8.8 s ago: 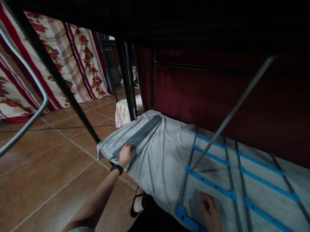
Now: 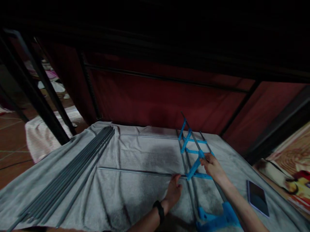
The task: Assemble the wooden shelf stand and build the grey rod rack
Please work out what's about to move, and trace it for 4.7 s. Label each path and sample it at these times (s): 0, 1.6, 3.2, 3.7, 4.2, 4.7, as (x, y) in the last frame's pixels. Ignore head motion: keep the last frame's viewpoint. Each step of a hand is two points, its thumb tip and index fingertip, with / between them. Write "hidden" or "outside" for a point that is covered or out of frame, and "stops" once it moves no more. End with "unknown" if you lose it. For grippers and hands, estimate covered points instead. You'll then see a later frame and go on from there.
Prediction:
ladder-like side frame with blue rungs: (203, 165) (216, 159) hidden (148, 123) (125, 146) (115, 144)
left hand: (180, 187)/(182, 177) (140, 194)/(138, 189) (135, 199)/(139, 195) (125, 197)/(128, 192) (131, 189)/(132, 171) (87, 215)/(105, 203)
right hand: (199, 158)/(201, 159) (210, 169)/(208, 163) unknown

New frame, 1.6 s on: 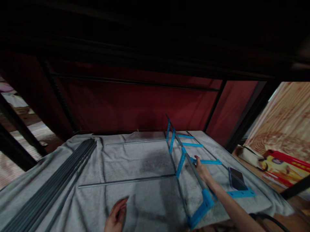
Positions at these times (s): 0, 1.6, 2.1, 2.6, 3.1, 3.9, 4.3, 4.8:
ladder-like side frame with blue rungs: (200, 155) hidden (124, 131) (101, 159) (91, 159) (59, 166) (58, 167) (58, 172)
grey metal rod: (128, 180) (128, 180) (128, 180) (128, 180) (128, 180) (136, 184) (138, 185) (139, 187)
left hand: (128, 207)/(127, 203) (123, 214)/(128, 209) (109, 215)/(114, 208) (114, 205)/(115, 185) outside/(82, 229) outside outside outside

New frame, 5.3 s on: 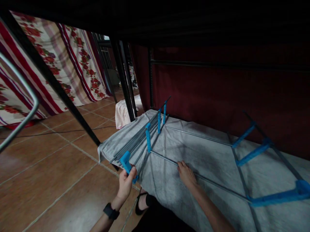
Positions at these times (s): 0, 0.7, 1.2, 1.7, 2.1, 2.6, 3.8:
ladder-like side frame with blue rungs: (153, 131) (159, 133) (172, 146) (162, 137) (153, 130) (148, 130) (156, 132)
left hand: (134, 168)/(132, 177) (136, 156)/(138, 154) (155, 155)/(156, 151) unknown
right hand: (180, 168)/(177, 165) (173, 164)/(170, 163) unknown

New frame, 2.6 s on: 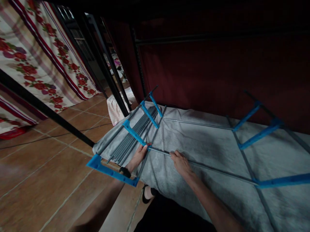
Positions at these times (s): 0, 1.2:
ladder-like side frame with blue rungs: (142, 124) (151, 125)

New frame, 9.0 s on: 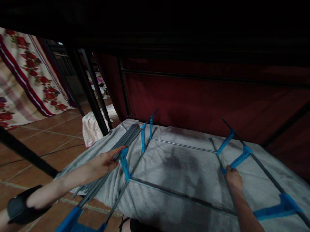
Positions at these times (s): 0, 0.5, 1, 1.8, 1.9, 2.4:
ladder-like side frame with blue rungs: (252, 180) (226, 151) stops
ladder-like side frame with blue rungs: (136, 150) (137, 148) (131, 154) (127, 158) stops
left hand: (118, 163)/(126, 147) (159, 172)/(159, 164) (153, 141)/(152, 136) (151, 140)/(151, 140) stops
right hand: (228, 166)/(228, 170) (199, 161)/(198, 157) (177, 147)/(174, 144) (172, 145)/(171, 145) (172, 145)/(171, 145) (168, 144)/(169, 145)

